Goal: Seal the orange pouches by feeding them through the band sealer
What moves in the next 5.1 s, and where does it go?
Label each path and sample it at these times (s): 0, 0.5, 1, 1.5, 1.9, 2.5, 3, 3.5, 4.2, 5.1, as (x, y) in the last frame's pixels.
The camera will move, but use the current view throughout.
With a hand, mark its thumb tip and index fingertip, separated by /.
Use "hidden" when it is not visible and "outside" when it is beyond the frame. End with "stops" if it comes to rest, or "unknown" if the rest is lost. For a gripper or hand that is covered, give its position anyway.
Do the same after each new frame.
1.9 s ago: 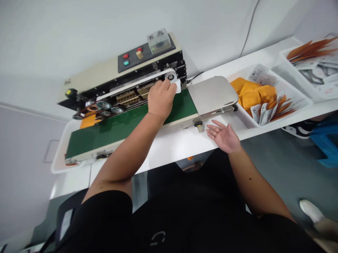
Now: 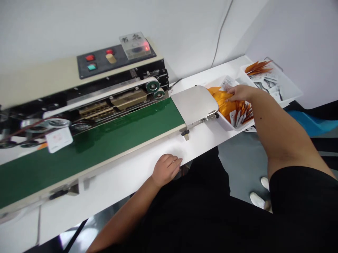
stack of orange pouches: hidden hidden hidden (207, 132) (208, 141) (206, 141) (203, 138) (203, 138) (204, 142) (203, 138)
orange pouch: hidden hidden hidden hidden hidden (219, 145) (184, 94) (166, 89) (44, 149) (44, 149)
left hand: (179, 164)/(182, 160) (178, 163)/(181, 160) (183, 153)/(188, 148) (204, 141)/(214, 139) (204, 153)/(213, 150) (193, 145)/(204, 144) (168, 103)/(169, 100) (153, 101)/(158, 101) (205, 158)/(206, 143) (180, 121)/(183, 120)

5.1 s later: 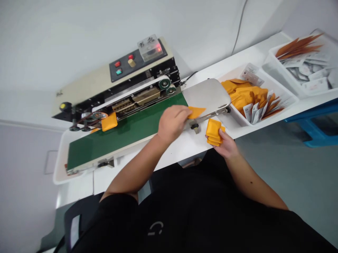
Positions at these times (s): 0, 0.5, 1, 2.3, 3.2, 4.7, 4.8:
orange pouch: (195, 112) (178, 90) (164, 94) (116, 119) (116, 119) hidden hidden
orange pouch: hidden hidden hidden (206, 120) (168, 93) (115, 121) (115, 121)
orange pouch: hidden hidden hidden hidden hidden (209, 105) (197, 98)
left hand: (187, 115)/(191, 114) (171, 93)/(173, 95) (171, 106)/(169, 97) (190, 122)/(195, 120) (162, 103)/(165, 96) (189, 109)/(191, 108) (181, 102)/(183, 99)

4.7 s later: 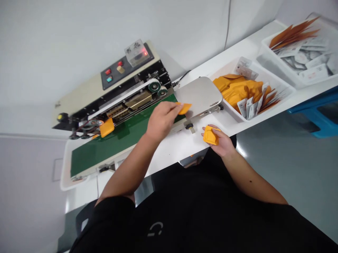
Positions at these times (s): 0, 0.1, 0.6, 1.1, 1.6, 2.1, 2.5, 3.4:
orange pouch: (184, 108) (176, 101) (164, 91) (114, 125) stops
orange pouch: hidden hidden hidden hidden (208, 137) (178, 104) (165, 93) (157, 94)
left hand: (179, 110)/(182, 109) (171, 104)/(173, 101) (162, 97)/(163, 96) (188, 138)/(190, 130) (203, 145)/(207, 143) (171, 109)/(174, 109) (159, 98)/(160, 100) (155, 101)/(156, 102)
right hand: (212, 129)/(210, 126) (211, 130)/(210, 126) (211, 130)/(209, 126) (213, 128)/(208, 128) (214, 125)/(204, 128) (213, 127)/(202, 129) (215, 128)/(206, 129) (216, 131)/(208, 130)

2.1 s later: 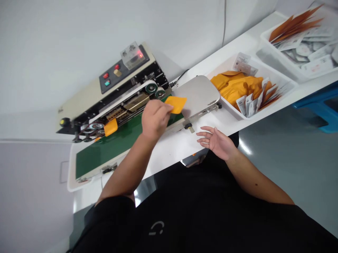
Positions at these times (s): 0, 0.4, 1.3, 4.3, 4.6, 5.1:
orange pouch: (175, 105) (163, 94) (155, 96) hidden hidden hidden
stack of orange pouches: hidden hidden hidden hidden (236, 102) (210, 140)
left hand: (168, 110)/(172, 109) (157, 99)/(158, 101) (153, 103)/(154, 104) (197, 157)/(202, 154) (199, 158)/(202, 155) (208, 155)/(214, 147)

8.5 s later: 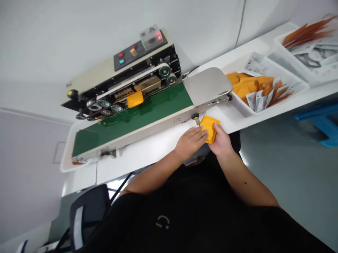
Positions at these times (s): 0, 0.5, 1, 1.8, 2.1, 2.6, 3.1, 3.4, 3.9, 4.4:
stack of orange pouches: (210, 129) (218, 117) (217, 115) (216, 116) (213, 125) (209, 129) stops
orange pouch: hidden (201, 105) (183, 75) (114, 107) stops
orange pouch: hidden hidden hidden hidden hidden hidden (209, 106) (188, 78) (177, 76) (160, 81)
left hand: (203, 140)/(208, 136) (188, 114)/(192, 111) (171, 83)/(173, 83) (188, 123)/(185, 118) (210, 141)/(213, 135) (206, 137)/(209, 133) (194, 115)/(199, 113) (175, 85)/(176, 86) (166, 83)/(168, 86) (174, 101)/(170, 94)
right hand: (214, 122)/(210, 121) (224, 111)/(222, 110) (223, 109)/(221, 108) (222, 111)/(220, 109) (216, 120)/(215, 119) (213, 124)/(213, 122) stops

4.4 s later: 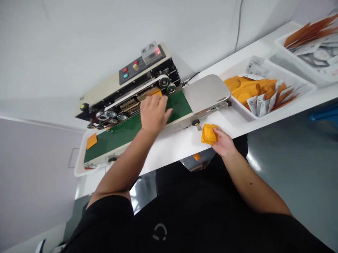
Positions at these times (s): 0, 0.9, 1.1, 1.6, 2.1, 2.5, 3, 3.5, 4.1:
orange pouch: (156, 95) (126, 119) (126, 119) (126, 119) (126, 119) (126, 119) (126, 119) hidden hidden
orange pouch: hidden hidden hidden (185, 99) (178, 91) (171, 89) (156, 100) stops
orange pouch: hidden hidden hidden hidden hidden hidden hidden (206, 141) (199, 118)
left hand: (173, 109)/(170, 103) (202, 148)/(208, 145) (201, 149)/(206, 147) (176, 105)/(179, 105) (172, 93)/(172, 98) (169, 95)/(171, 94) (180, 114)/(180, 107) (208, 153)/(208, 147) (189, 121)/(195, 120)
right hand: (212, 128)/(212, 126) (210, 131)/(208, 130) (210, 131)/(210, 128) (214, 133)/(215, 128) (217, 133)/(217, 128) (218, 134)/(218, 129) (216, 135)/(216, 131) (208, 138)/(207, 133) (216, 128)/(213, 124)

